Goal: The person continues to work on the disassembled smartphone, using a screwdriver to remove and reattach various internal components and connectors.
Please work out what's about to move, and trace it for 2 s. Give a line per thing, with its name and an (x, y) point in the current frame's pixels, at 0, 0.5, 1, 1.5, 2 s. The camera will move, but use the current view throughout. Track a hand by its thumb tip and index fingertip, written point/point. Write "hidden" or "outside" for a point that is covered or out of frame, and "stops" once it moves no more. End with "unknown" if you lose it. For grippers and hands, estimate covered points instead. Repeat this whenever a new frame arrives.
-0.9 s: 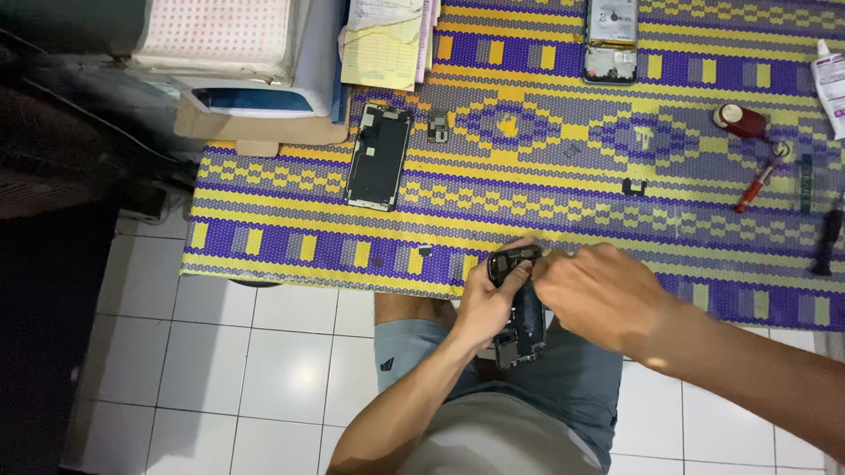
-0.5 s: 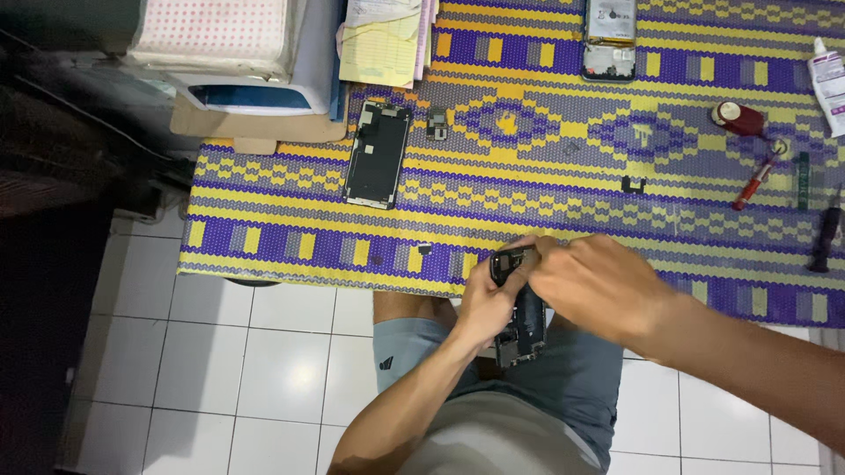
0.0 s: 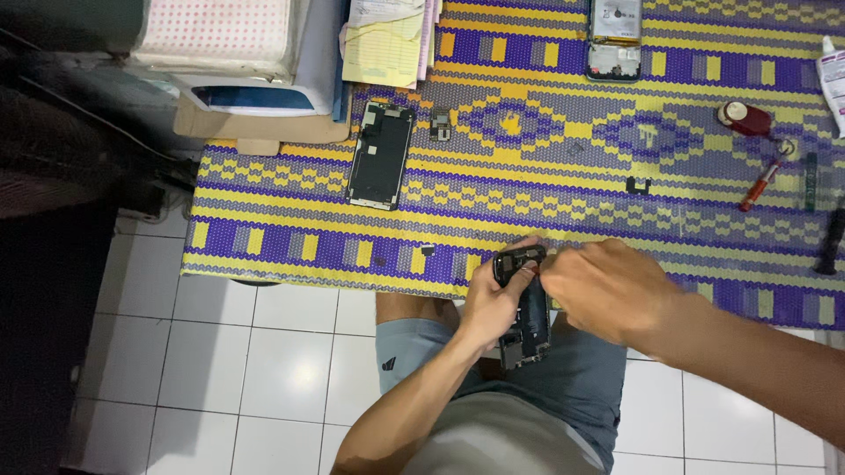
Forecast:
right hand: (579, 306)/(564, 293) (583, 298)/(560, 287) (575, 307)/(572, 305) (589, 304)/(531, 271) (561, 283)/(553, 287)

